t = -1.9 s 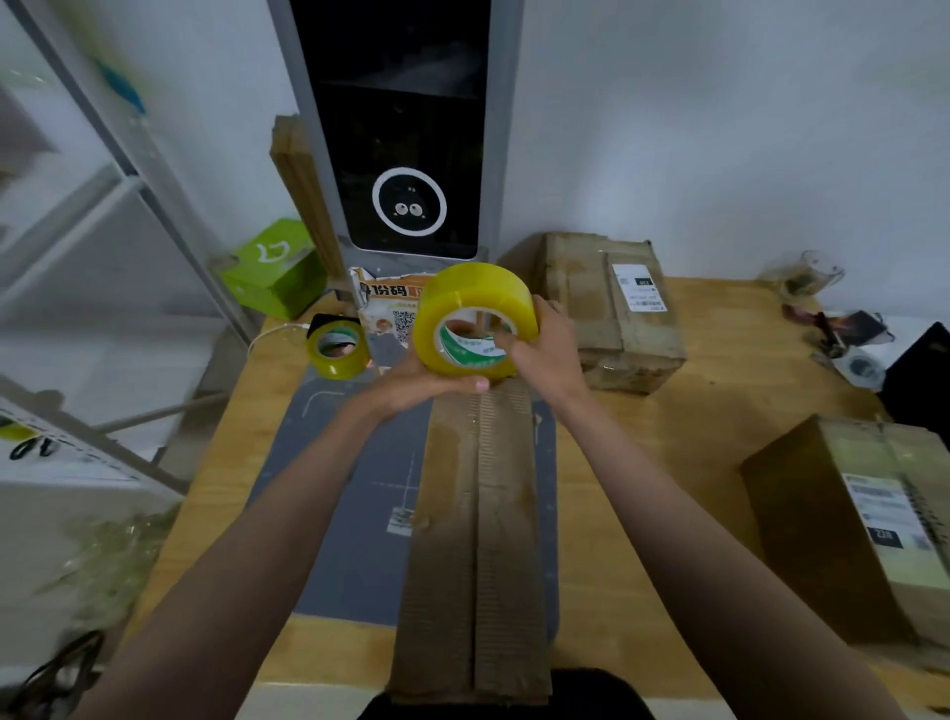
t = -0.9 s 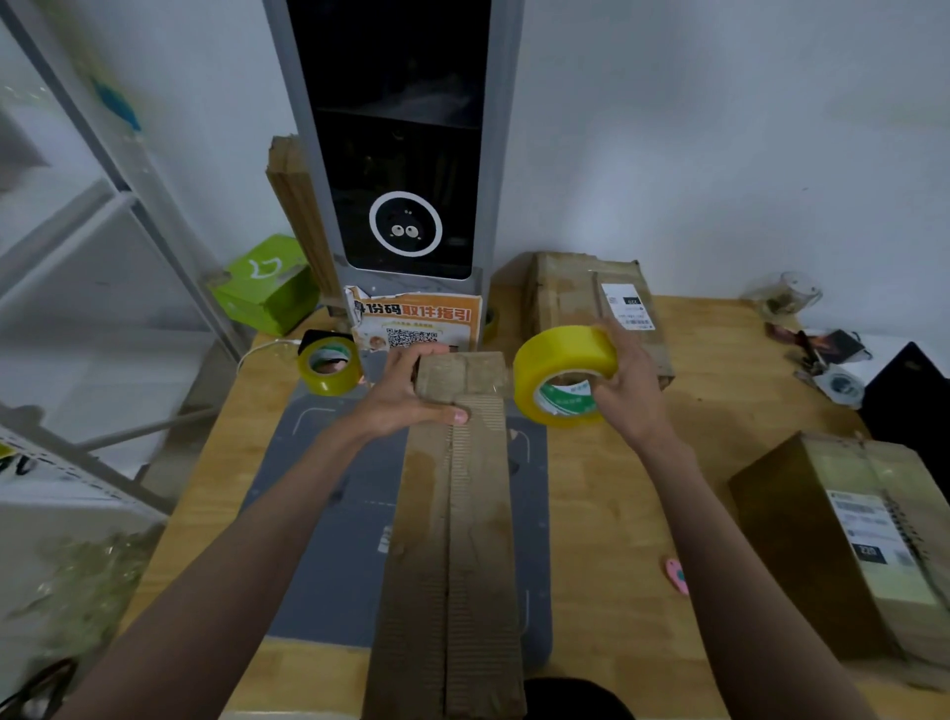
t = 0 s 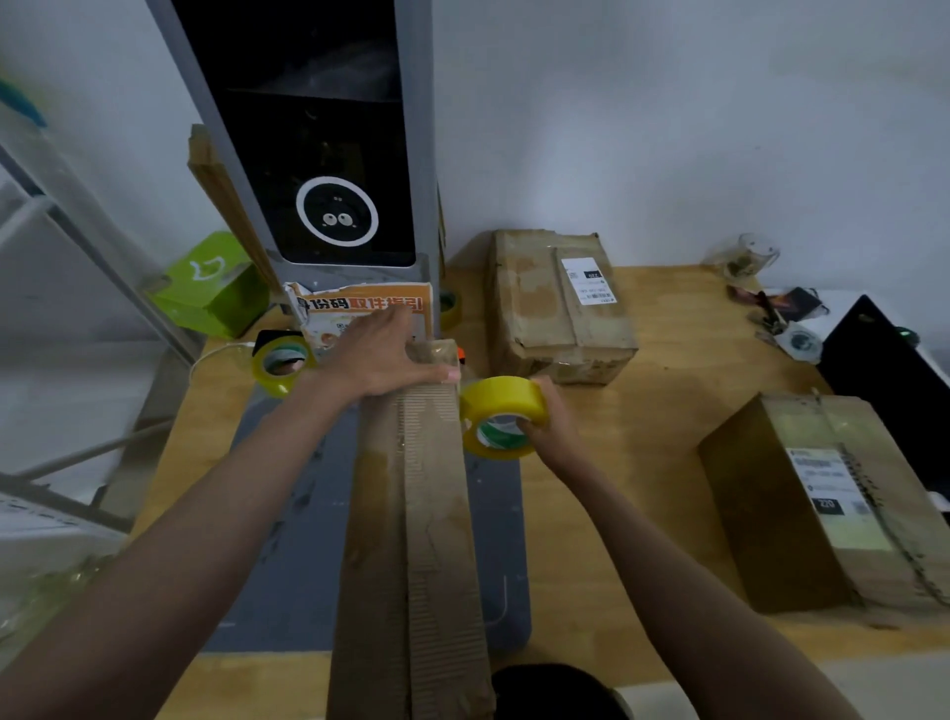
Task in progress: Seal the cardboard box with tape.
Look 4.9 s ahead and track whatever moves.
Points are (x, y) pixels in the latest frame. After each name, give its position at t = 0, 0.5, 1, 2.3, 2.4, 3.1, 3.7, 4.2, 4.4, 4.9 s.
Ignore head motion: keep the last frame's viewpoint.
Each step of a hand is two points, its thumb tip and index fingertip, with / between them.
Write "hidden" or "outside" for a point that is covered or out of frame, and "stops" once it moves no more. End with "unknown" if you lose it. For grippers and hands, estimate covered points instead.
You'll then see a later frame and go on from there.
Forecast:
flat cardboard box: (411, 527) (429, 529) (427, 522) (419, 509) (418, 510) (418, 505) stops
small pink cutter: (649, 543) (649, 543) hidden (510, 382) (507, 383) (498, 376) (494, 378) (501, 389) hidden hidden
left hand: (456, 377)/(411, 339) (511, 401)/(499, 377) (514, 401)/(499, 377) (493, 380)/(499, 384) (495, 382)/(497, 385) (491, 377)/(499, 385) (486, 379)/(498, 385) (496, 381)/(497, 381) (496, 383)/(495, 380) (504, 380)/(506, 379)
right hand: (517, 421)/(521, 398) (588, 482)/(599, 453) (634, 541)/(637, 530) (508, 389)/(503, 378) (503, 388)/(501, 382) (490, 372)/(493, 376) (485, 379)/(487, 380) (497, 408)/(498, 412) (544, 387)/(552, 379) (504, 404)/(519, 402)

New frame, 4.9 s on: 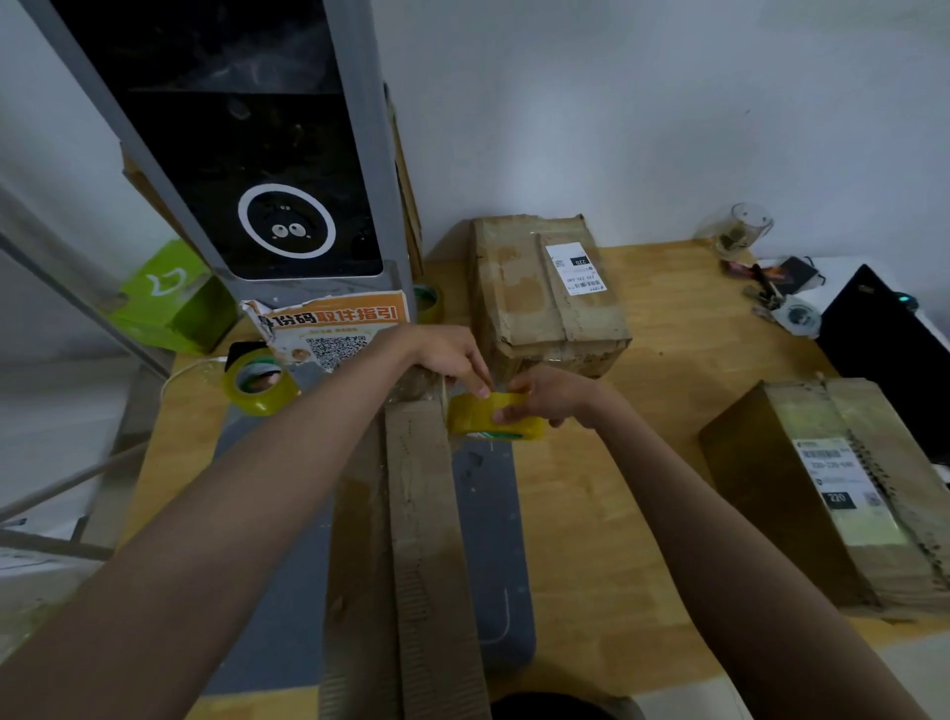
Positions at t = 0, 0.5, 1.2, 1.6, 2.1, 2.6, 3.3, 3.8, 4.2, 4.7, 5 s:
large yellow tape roll: (496, 416) (492, 408) (516, 425) (537, 480) (539, 508) (565, 488) (569, 463) (572, 465) (576, 459) (567, 469) (569, 485)
left hand: (490, 391)/(493, 388) (477, 351)/(469, 368) (516, 393)/(517, 366) (513, 482)/(537, 445) (519, 498)/(541, 462) (539, 482)/(565, 431) (587, 423)/(559, 403) (574, 426)/(560, 419) (577, 422)/(572, 405) (562, 428)/(552, 422) (557, 428)/(546, 416)
right hand: (492, 417)/(509, 412) (499, 403)/(507, 412) (517, 420)/(528, 430) (570, 458)/(556, 474) (571, 540)/(569, 537) (569, 484)/(556, 474) (568, 472)/(564, 453) (571, 471)/(564, 451) (573, 463)/(568, 449) (566, 480)/(562, 462) (552, 490)/(559, 469)

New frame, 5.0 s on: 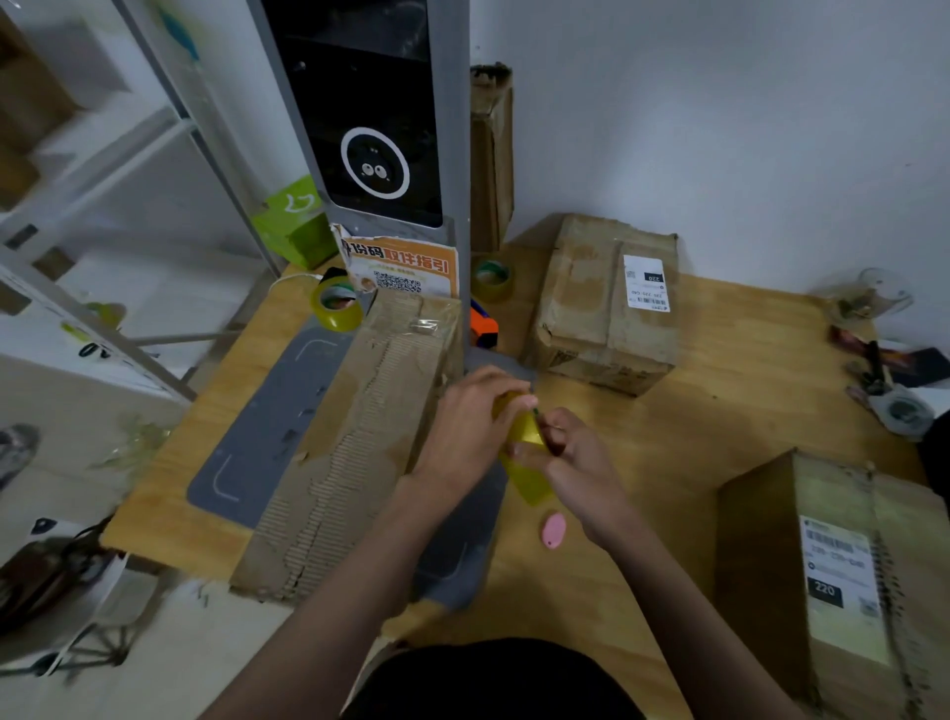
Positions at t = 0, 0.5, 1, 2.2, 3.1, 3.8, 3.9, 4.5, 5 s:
large yellow tape roll: (524, 448) (556, 486) (590, 515) (487, 541) (477, 591) (451, 606) (436, 603) (417, 597) (426, 587)
left hand: (530, 396)/(528, 385) (530, 424)/(531, 426) (534, 457)/(541, 469) (454, 498)/(450, 477) (260, 492)/(253, 493) (262, 522)/(245, 538) (266, 517)/(277, 529) (366, 496)/(297, 434) (384, 520)/(291, 422)
right hand: (506, 446)/(521, 433) (538, 482)/(547, 468) (582, 509)/(570, 496) (460, 509)/(494, 518) (417, 538)/(484, 549) (389, 559)/(470, 574) (390, 556)/(462, 576) (355, 563)/(433, 571) (396, 578)/(435, 575)

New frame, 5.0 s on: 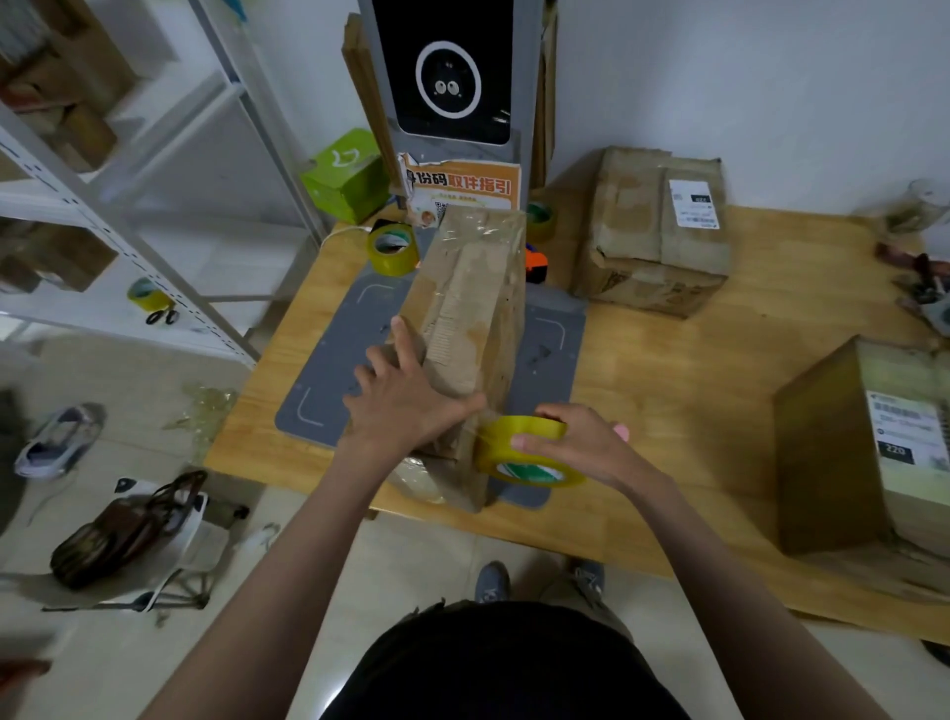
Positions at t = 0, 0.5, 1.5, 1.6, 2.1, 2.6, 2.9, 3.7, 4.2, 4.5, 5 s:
flat cardboard box: (457, 349) (425, 340) (485, 357) (478, 361) (473, 359) (475, 362) (473, 361) (473, 366) (476, 367) (478, 367) (486, 336)
large yellow tape roll: (530, 451) (477, 417) (566, 399) (599, 410) (599, 433) (608, 446) (597, 455) (582, 455) (589, 452) (587, 447) (583, 357)
left hand: (489, 393)/(396, 315) (402, 365)/(332, 313) (424, 362)/(423, 351) (411, 365)/(414, 365) (400, 375)/(411, 388) (395, 383)/(404, 394) (395, 384)/(408, 393) (526, 405)/(495, 366) (441, 380)/(395, 343) (390, 386)/(391, 414) (392, 384)/(412, 405)
right hand: (505, 441)/(534, 445) (488, 431)/(502, 392) (571, 417)/(566, 360) (601, 428)/(604, 382) (625, 435)/(610, 394) (638, 448)/(613, 409) (625, 460)/(604, 422) (606, 466)/(591, 429) (592, 480)/(603, 432) (590, 468)/(592, 426) (587, 373)/(580, 318)

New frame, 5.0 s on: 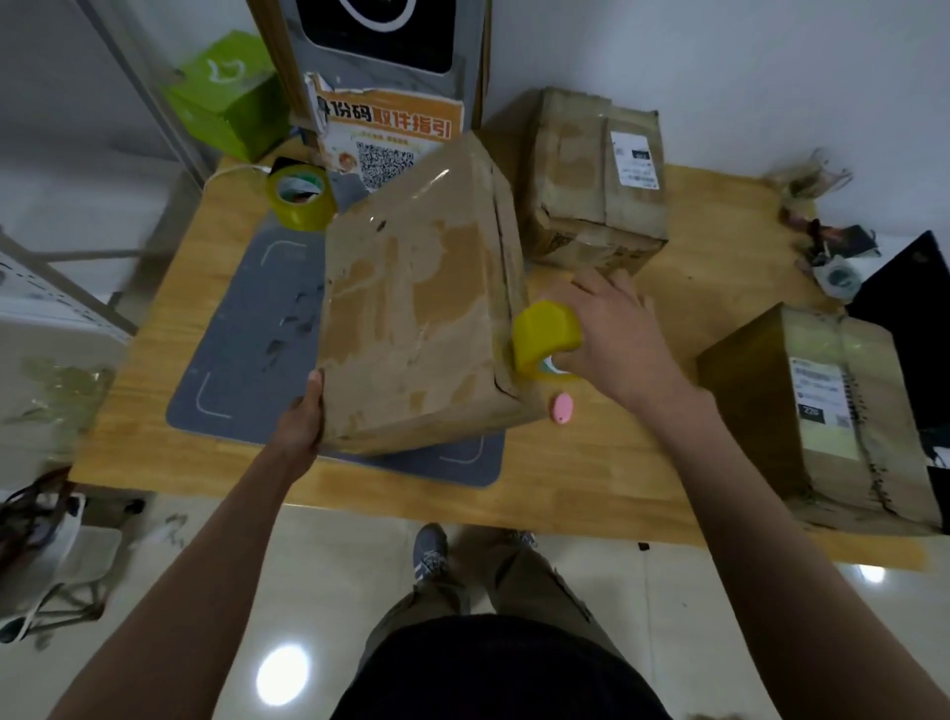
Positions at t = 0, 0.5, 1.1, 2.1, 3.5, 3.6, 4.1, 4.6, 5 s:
flat cardboard box: (423, 304) (436, 296) (405, 292) (405, 297) (411, 328) (404, 332) (398, 334) stops
large yellow tape roll: (546, 340) (478, 304) (408, 300) (531, 360) (407, 361) (458, 363) (576, 404) (535, 419) (537, 423)
left hand: (319, 368)/(343, 388) (378, 345)/(379, 318) (415, 377)/(387, 294) (379, 363)/(381, 322) (348, 344)/(346, 348) (334, 351)/(338, 355) (313, 355)/(322, 362) (312, 364)/(313, 366) (406, 368)/(365, 332)
right hand: (551, 358)/(542, 295) (489, 313)/(439, 239) (437, 314)/(447, 258) (545, 365)/(559, 332) (437, 380)/(440, 319) (480, 374)/(478, 313) (605, 419)/(586, 373) (559, 436)/(546, 397) (559, 434)/(551, 395)

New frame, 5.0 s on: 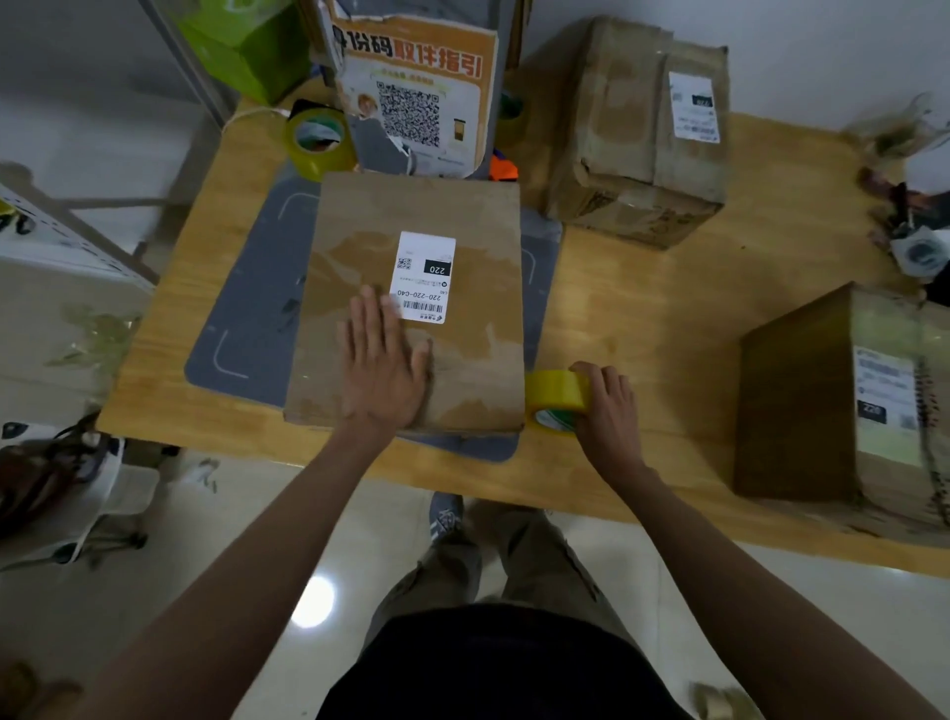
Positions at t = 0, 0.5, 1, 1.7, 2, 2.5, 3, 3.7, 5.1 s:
flat cardboard box: (411, 304) (424, 300) (436, 294) (449, 291) stops
large yellow tape roll: (558, 401) (569, 401) (569, 399) (563, 400) (563, 398) (580, 396) (582, 396) (568, 398) (629, 367)
small pink cutter: (589, 385) (589, 385) (590, 376) (608, 362) (585, 396) (555, 389) (553, 385) (571, 416) hidden
left hand: (421, 338)/(381, 297) (557, 387)/(537, 371) (558, 383)/(534, 369) (555, 386)/(555, 376) (556, 378)/(562, 382) (558, 378)/(557, 387) (562, 380)/(563, 392) (565, 382)/(558, 384) (649, 353)/(626, 310)
right hand: (582, 414)/(575, 373) (618, 377)/(612, 365) (594, 382)/(597, 374) (616, 373)/(615, 357) (591, 401)/(582, 380) (553, 382)/(562, 386) (551, 377)/(557, 385) (564, 415)/(569, 414) (623, 386)/(629, 373)

